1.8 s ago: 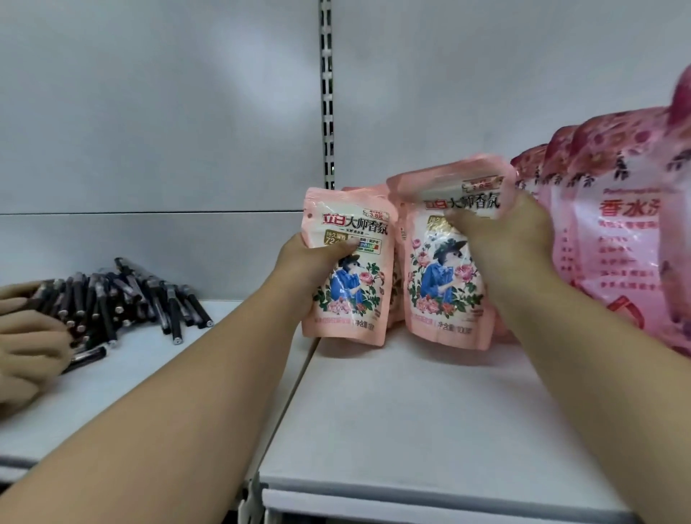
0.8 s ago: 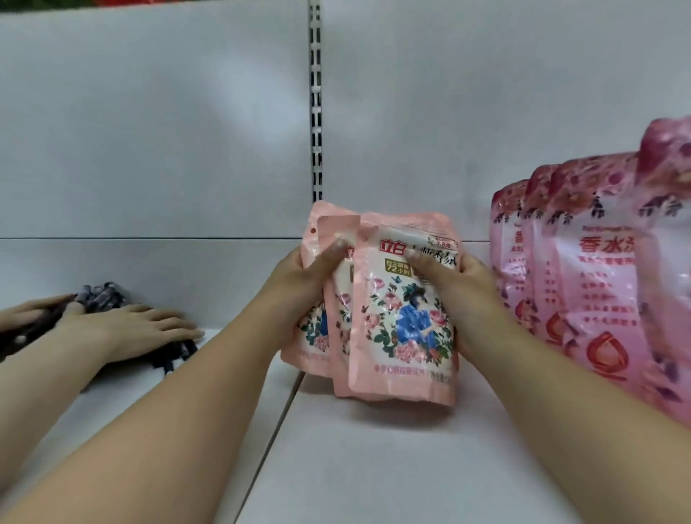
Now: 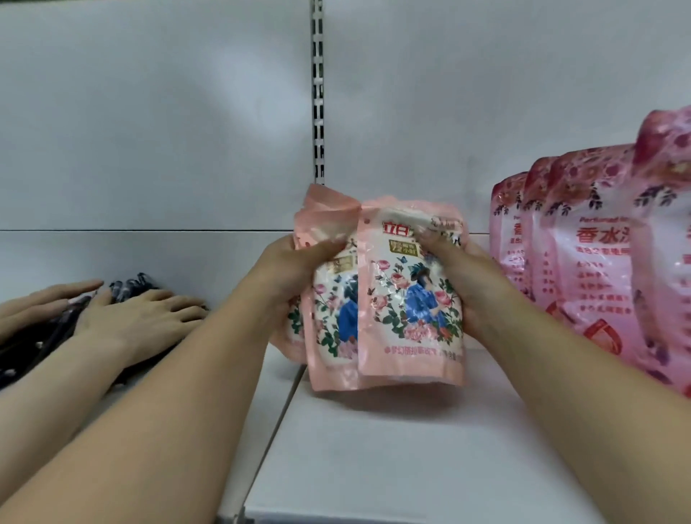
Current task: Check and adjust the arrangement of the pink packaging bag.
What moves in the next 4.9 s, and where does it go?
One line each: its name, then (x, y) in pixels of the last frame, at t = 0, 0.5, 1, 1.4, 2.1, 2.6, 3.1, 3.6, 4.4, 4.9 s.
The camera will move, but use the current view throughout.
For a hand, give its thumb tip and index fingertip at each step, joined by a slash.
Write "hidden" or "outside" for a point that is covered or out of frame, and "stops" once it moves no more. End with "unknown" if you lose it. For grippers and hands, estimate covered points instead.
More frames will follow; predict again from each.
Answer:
small pink floral pouch: (411, 294) (438, 289) (411, 287) (402, 283) (442, 280) (408, 262) (396, 253) (453, 199) (358, 285) (311, 265)
bunch of small pink floral pouches: (324, 294) (301, 266) (281, 260) (267, 254) (274, 257) (281, 245) (267, 249) (323, 292) (306, 314) (276, 311)
small pink floral pouch: hidden (366, 280) (366, 280) (366, 280) (396, 272) (429, 255) (458, 239) (458, 239) (458, 239) (426, 271)
left hand: (349, 239)/(337, 249) (282, 214)/(272, 227) (261, 211)/(252, 226) (238, 205)/(227, 228) (249, 203)/(240, 225) (257, 187)/(250, 201) (251, 176)/(241, 185) (314, 240)/(307, 244) (338, 236)/(324, 252) (289, 215)/(279, 232)
right hand: (406, 232)/(414, 236) (433, 239)/(512, 209) (388, 288)/(404, 287) (395, 274)/(401, 275) (438, 271)/(453, 264) (410, 248)/(419, 242) (396, 229)/(404, 227) (497, 145)/(471, 171) (383, 212)/(377, 237) (403, 290)/(461, 275)

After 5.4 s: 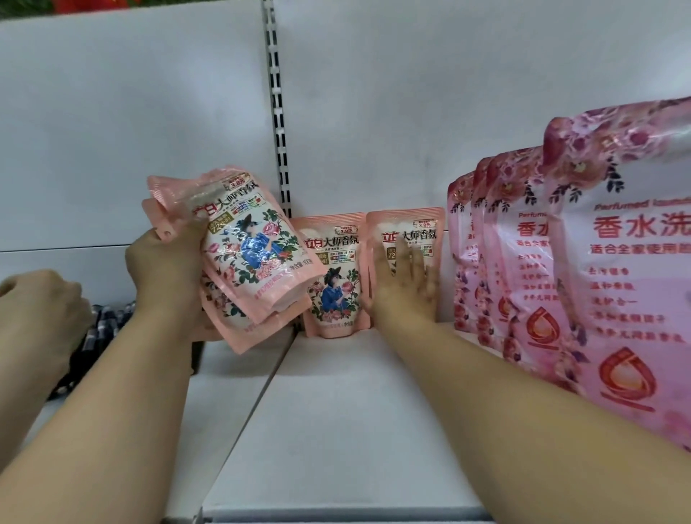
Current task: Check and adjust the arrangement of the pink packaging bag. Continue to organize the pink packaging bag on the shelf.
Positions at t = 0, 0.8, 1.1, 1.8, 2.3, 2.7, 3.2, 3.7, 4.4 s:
small pink floral pouch: (246, 240) (228, 234) (223, 234) (231, 234) (251, 238) (254, 244) (279, 246) (325, 271) (376, 290)
bunch of small pink floral pouches: (229, 294) (215, 290) (210, 288) (212, 291) (230, 297) (229, 298) (254, 299) (280, 307) (287, 296)
left hand: (206, 208)/(204, 222) (172, 201)/(175, 229) (167, 196)/(169, 224) (181, 197)/(180, 228) (201, 198)/(200, 229) (209, 201)/(206, 231) (243, 201)/(241, 219) (274, 223)/(272, 253) (284, 244)/(267, 249)
right hand: (363, 288)/(383, 231) (318, 310)/(314, 266) (323, 305)/(317, 261) (371, 270)/(392, 227) (383, 273)/(398, 234) (373, 275)/(382, 222) (354, 183)/(344, 214) (329, 282)/(335, 259) (358, 222)/(381, 211)

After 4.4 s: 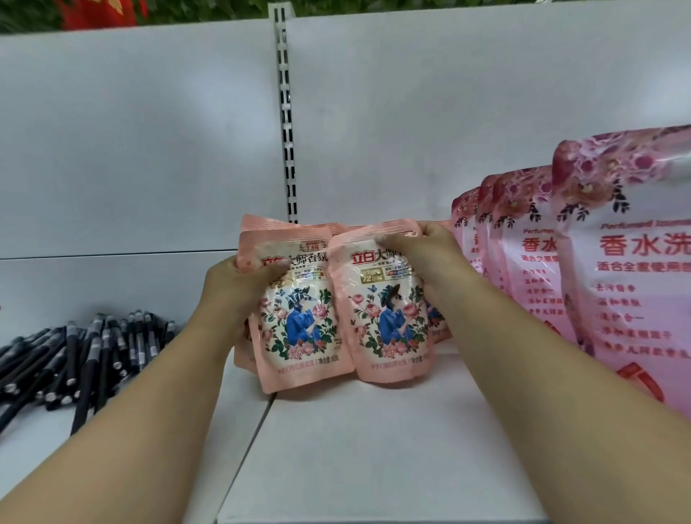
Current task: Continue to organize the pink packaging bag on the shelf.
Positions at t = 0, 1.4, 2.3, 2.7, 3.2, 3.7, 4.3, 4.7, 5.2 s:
small pink floral pouch: (383, 303) (416, 300) (417, 298) (423, 290) (440, 280) stops
bunch of small pink floral pouches: (294, 308) (264, 277) (256, 270) (261, 269) (286, 291) (226, 268) (208, 257) (211, 230) (267, 257)
small pink floral pouch: hidden hidden hidden hidden (345, 273) (338, 291) (332, 296) (349, 302) (349, 302)
left hand: (292, 256)/(275, 261) (243, 232)/(228, 238) (228, 222)/(216, 232) (236, 225)/(222, 232) (276, 246)/(269, 242) (199, 233)/(185, 238) (169, 216)/(157, 233) (176, 179)/(161, 200) (261, 195)/(249, 211)
right hand: (365, 236)/(386, 225) (371, 241)/(390, 216) (366, 273)/(395, 206) (383, 266)/(410, 211) (336, 237)/(333, 239) (370, 256)/(362, 252) (335, 301)/(338, 281) (310, 229)/(330, 203) (281, 238)/(297, 217)

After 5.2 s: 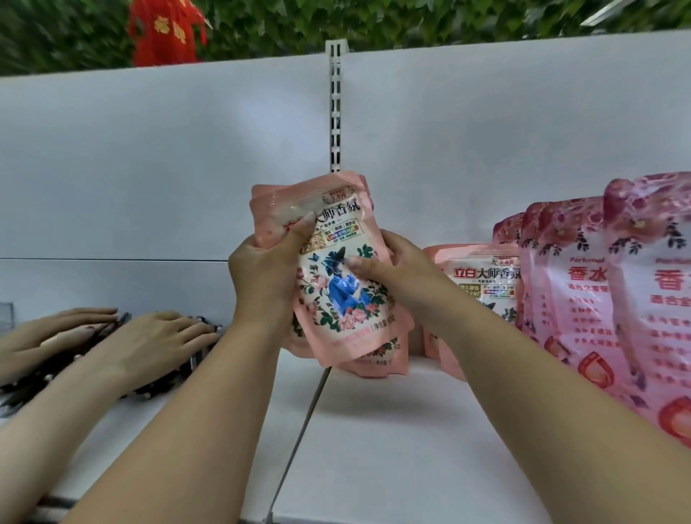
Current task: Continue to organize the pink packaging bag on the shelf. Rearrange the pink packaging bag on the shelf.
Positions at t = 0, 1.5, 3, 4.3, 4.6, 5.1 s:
bunch of small pink floral pouches: (318, 270) (315, 342) (317, 338) (325, 340) (327, 333) (363, 327)
small pink floral pouch: (337, 272) (473, 322) (486, 327) (498, 324) stops
small pink floral pouch: hidden (315, 342) (317, 338) (325, 339) (399, 330) (472, 336)
left hand: (317, 214)/(305, 228) (308, 271)/(308, 277) (308, 276)/(310, 274) (320, 274)/(312, 272) (327, 270)/(343, 275) (378, 325)/(374, 307)
right hand: (334, 254)/(346, 235) (451, 317)/(494, 321) (445, 374)/(474, 292) (331, 337)/(367, 315) (415, 327)/(420, 312) (471, 343)/(482, 335)

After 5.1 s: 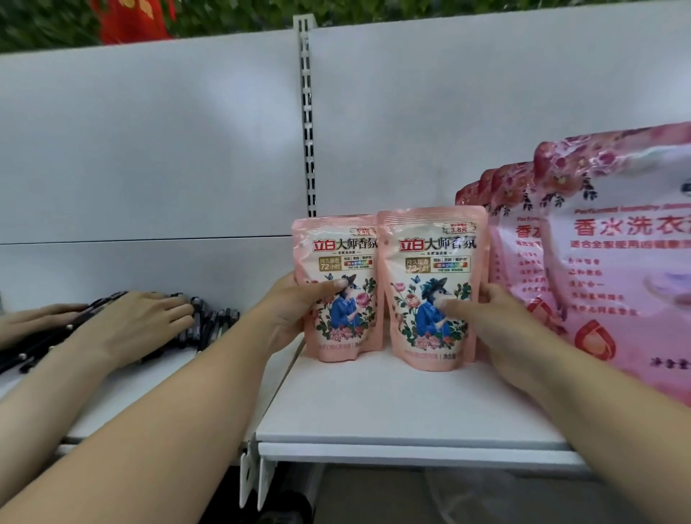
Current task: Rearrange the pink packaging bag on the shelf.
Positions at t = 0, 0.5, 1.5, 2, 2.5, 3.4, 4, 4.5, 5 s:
bunch of small pink floral pouches: (338, 287) (347, 281) hidden hidden hidden hidden (336, 273) stops
small pink floral pouch: (432, 288) (445, 283) (361, 296) (334, 292) (339, 291) (352, 291) (437, 281) stops
left hand: (351, 285)/(347, 270) (349, 304)/(339, 286) (373, 347)/(365, 339) (337, 340)/(325, 325) (340, 337)/(338, 322) (357, 339)/(345, 337) (446, 328)/(413, 317) (447, 321)/(409, 304) (456, 322)/(403, 303)
right hand: (431, 295)/(441, 287) (446, 294)/(455, 285) (373, 317)/(377, 309) (426, 334)/(445, 311) (439, 323)/(427, 271) (462, 404)/(470, 379) (480, 438)/(488, 383) (483, 439)/(495, 388) (479, 443)/(483, 381)

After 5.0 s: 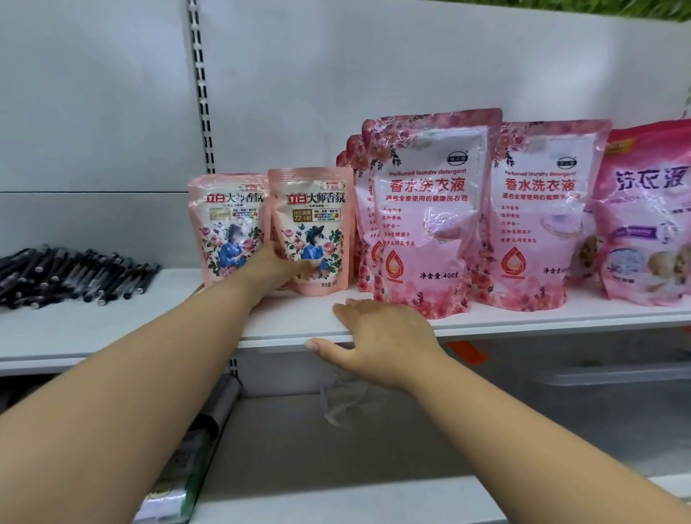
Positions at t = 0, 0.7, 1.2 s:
left hand: (322, 264)/(288, 252) (334, 264)/(276, 234) (326, 244)/(261, 220)

